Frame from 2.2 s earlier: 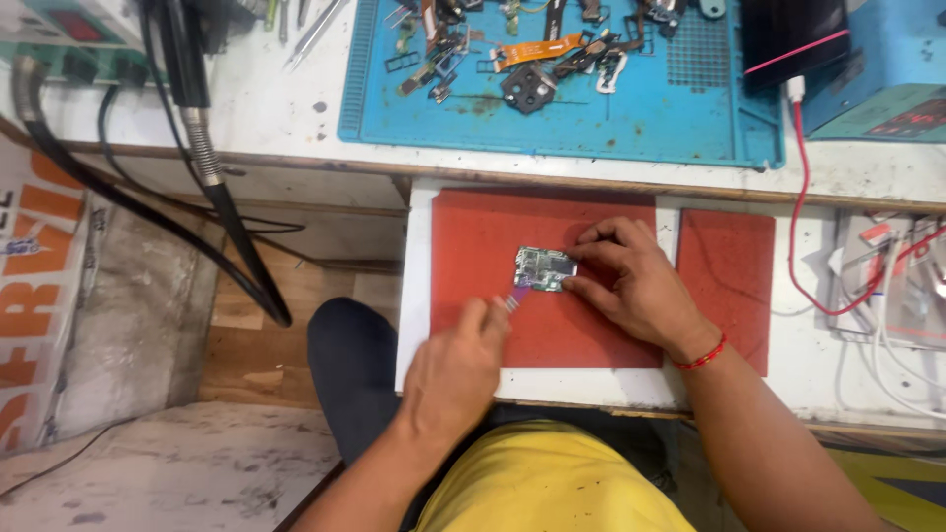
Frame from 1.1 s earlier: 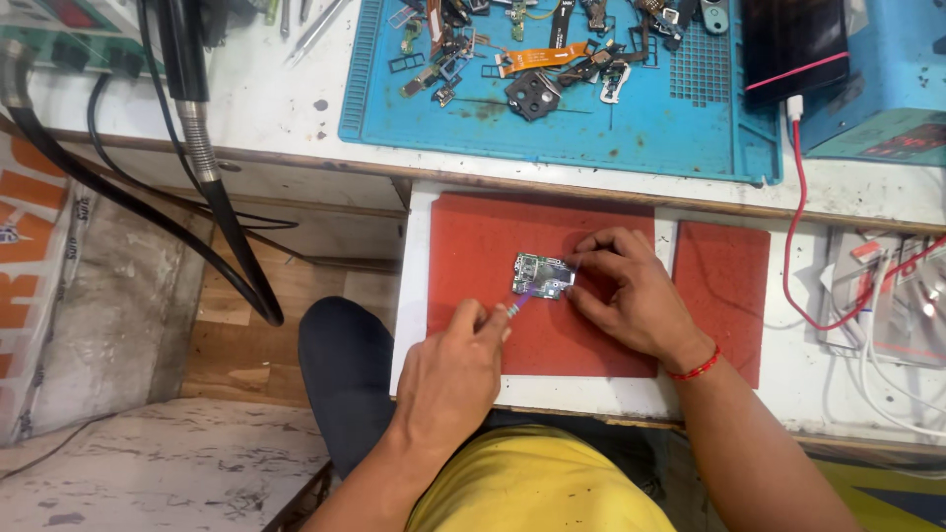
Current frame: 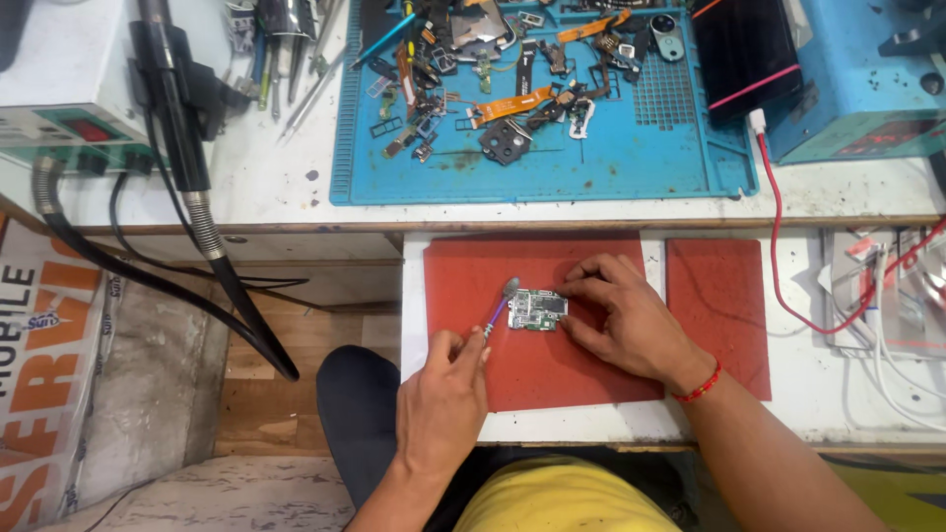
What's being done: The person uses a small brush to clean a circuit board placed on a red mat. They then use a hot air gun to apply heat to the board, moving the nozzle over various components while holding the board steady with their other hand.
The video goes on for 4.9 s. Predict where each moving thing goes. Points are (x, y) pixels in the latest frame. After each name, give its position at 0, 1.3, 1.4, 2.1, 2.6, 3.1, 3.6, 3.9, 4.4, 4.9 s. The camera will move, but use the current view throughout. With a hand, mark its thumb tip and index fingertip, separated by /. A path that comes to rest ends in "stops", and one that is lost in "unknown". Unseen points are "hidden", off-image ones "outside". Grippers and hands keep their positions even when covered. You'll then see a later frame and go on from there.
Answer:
purple toothbrush: (486, 332) (479, 340) (492, 344) (498, 350) (508, 350) (499, 338) (525, 346) (523, 352) (504, 345) (483, 330)
left hand: (489, 357)/(483, 336) (476, 362)/(473, 338) (483, 370)/(482, 348) (486, 366)/(486, 345) (500, 371)/(497, 349) (494, 362)/(493, 336) (510, 374)/(510, 339) (504, 369)/(504, 340) (494, 369)/(492, 346) (484, 358)/(479, 336)
right hand: (566, 323)/(559, 292) (562, 325)/(555, 292) (562, 325)/(554, 292) (563, 324)/(556, 293) (560, 325)/(559, 292) (563, 327)/(560, 295) (560, 323)/(564, 266) (559, 327)/(562, 263) (559, 327)/(557, 292) (561, 329)/(555, 295)

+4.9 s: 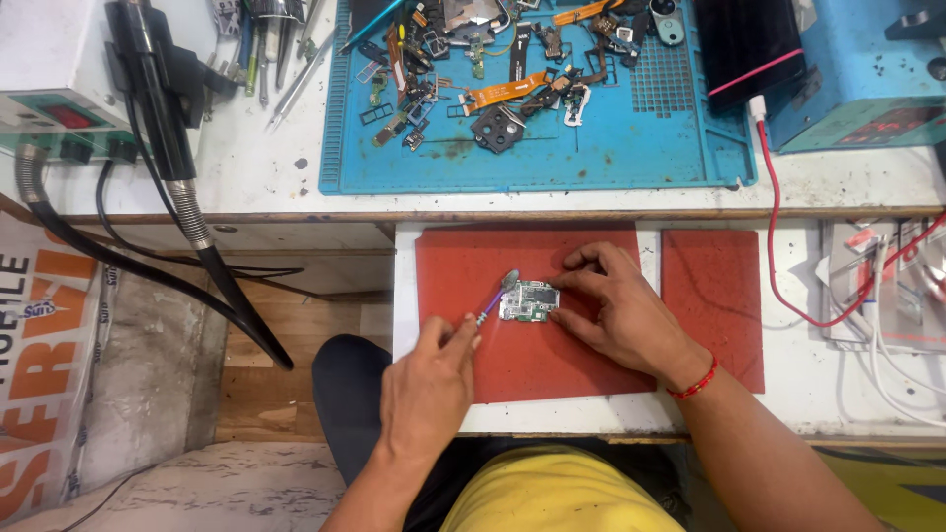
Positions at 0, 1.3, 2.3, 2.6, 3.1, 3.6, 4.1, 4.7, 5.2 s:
purple toothbrush: (479, 319) (492, 331) (469, 326) (484, 322) (496, 343) (597, 342) (566, 328) (546, 343) (549, 322)
left hand: (479, 347)/(475, 325) (481, 356)/(484, 331) (469, 350)/(465, 324) (482, 348)/(482, 333) (487, 370)/(484, 345) (560, 405)/(555, 413) (517, 326)/(487, 274) (515, 336)/(482, 270) (519, 329)/(484, 289)
right hand: (558, 318)/(553, 284) (558, 316)/(552, 282) (558, 313)/(552, 281) (558, 314)/(548, 279) (560, 312)/(553, 278) (605, 313)/(583, 312) (597, 370)/(569, 320) (589, 382)/(537, 317) (580, 375)/(548, 317)

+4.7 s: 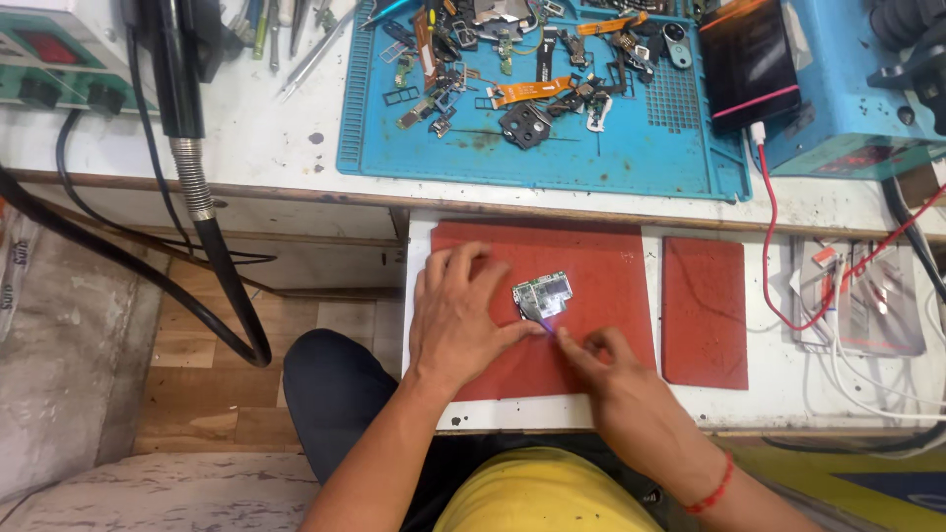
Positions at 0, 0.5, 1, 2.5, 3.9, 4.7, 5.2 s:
purple toothbrush: (560, 338) (563, 318) (549, 322) (569, 323) (573, 331) (554, 346) (573, 326)
left hand: (537, 331)/(504, 265) (538, 324)/(503, 285) (534, 323)/(502, 284) (529, 333)/(503, 298) (543, 326)/(522, 287) (530, 342)/(507, 281) (532, 337)/(518, 295)
right hand: (602, 375)/(552, 313) (593, 368)/(564, 314) (581, 373)/(555, 313) (606, 378)/(572, 319) (624, 362)/(570, 314) (585, 379)/(548, 330) (604, 377)/(574, 319)

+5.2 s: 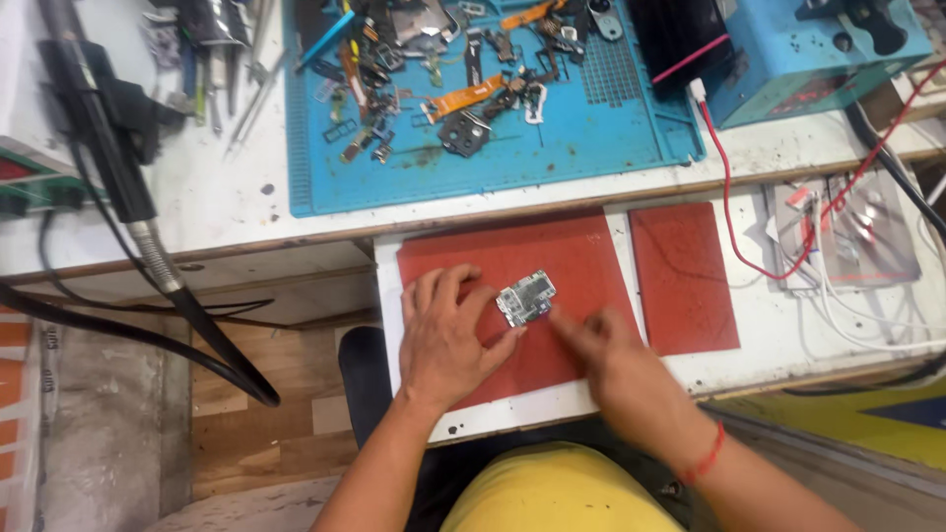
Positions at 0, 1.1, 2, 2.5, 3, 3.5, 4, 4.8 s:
purple toothbrush: (557, 318) (562, 291) (560, 317) (560, 311) (562, 306) (551, 318) (546, 327) (575, 299)
left hand: (515, 336)/(494, 297) (522, 333)/(491, 304) (521, 330)/(491, 304) (524, 330)/(493, 301) (524, 329)/(495, 299) (525, 330)/(493, 300) (520, 336)/(494, 304) outside/(624, 474)
right hand: (598, 363)/(556, 311) (594, 333)/(558, 283) (596, 352)/(558, 305) (598, 350)/(556, 307) (590, 342)/(561, 298) (580, 352)/(549, 310) (581, 357)/(544, 321) (588, 317)/(580, 296)

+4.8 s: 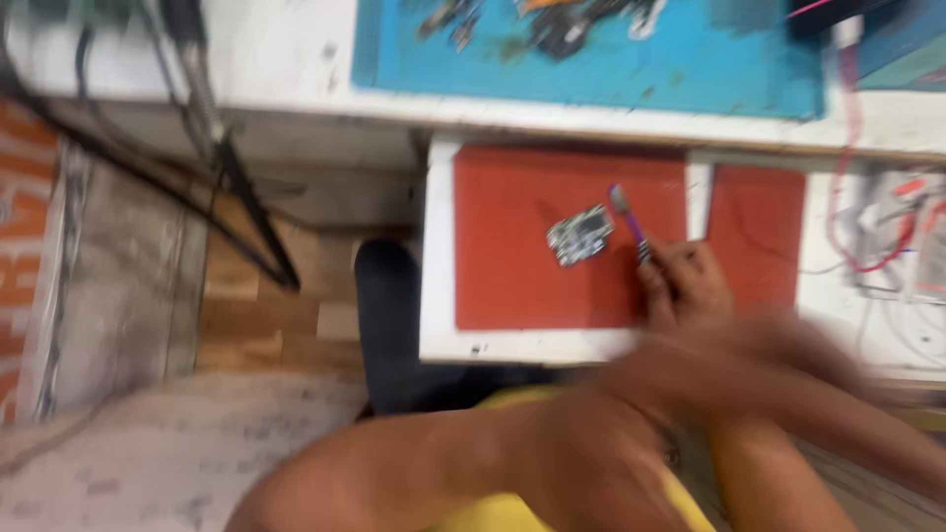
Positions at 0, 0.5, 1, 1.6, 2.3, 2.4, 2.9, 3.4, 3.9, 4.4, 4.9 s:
purple toothbrush: (643, 248) (656, 255) (660, 252) (610, 284) (599, 272) (628, 239) (601, 258) (624, 252) (605, 280) (598, 269) (605, 265)
left hand: outside/(722, 425) outside outside/(745, 527) (590, 286)/(566, 228) (583, 275)/(559, 230) (582, 277)/(558, 232) (583, 277)/(557, 224) (579, 277)/(555, 231) (576, 273)/(556, 234) (582, 271)/(562, 230) (585, 270)/(562, 227)
right hand: (653, 271)/(650, 246) (667, 280)/(668, 254) (668, 271)/(663, 243) (638, 315)/(621, 268) (643, 304)/(611, 249) (647, 294)/(622, 241) (640, 319)/(608, 263) (643, 305)/(615, 253) (643, 308)/(616, 257) (646, 308)/(611, 254) (632, 287)/(612, 239)

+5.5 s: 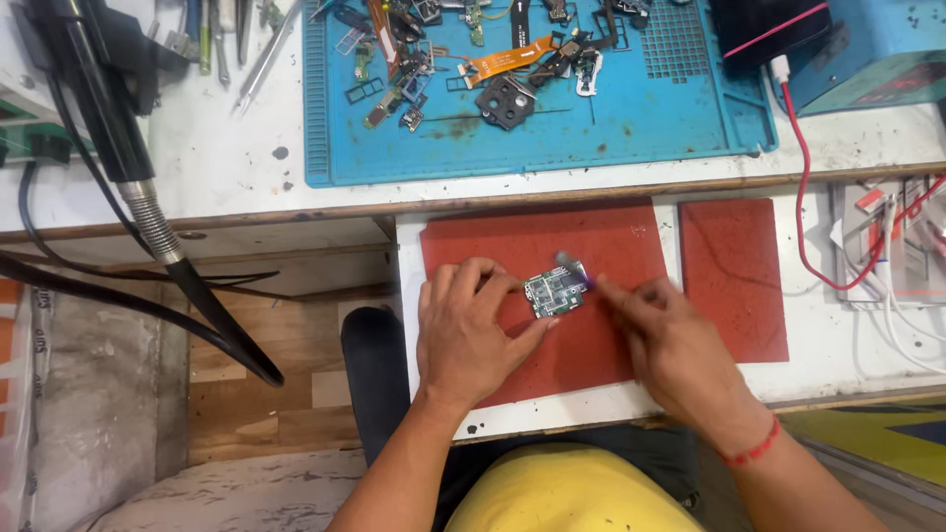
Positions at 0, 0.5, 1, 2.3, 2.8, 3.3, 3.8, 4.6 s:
purple toothbrush: (600, 290) (612, 317) (619, 299) (565, 331) (575, 324) (578, 313) (572, 334) (608, 297)
right hand: (623, 338)/(591, 292) (627, 347)/(602, 296) (637, 343)/(604, 294) (621, 362)/(575, 311) (615, 353)/(578, 312) (619, 350)/(582, 305) (612, 357)/(575, 315) (629, 340)/(596, 294)

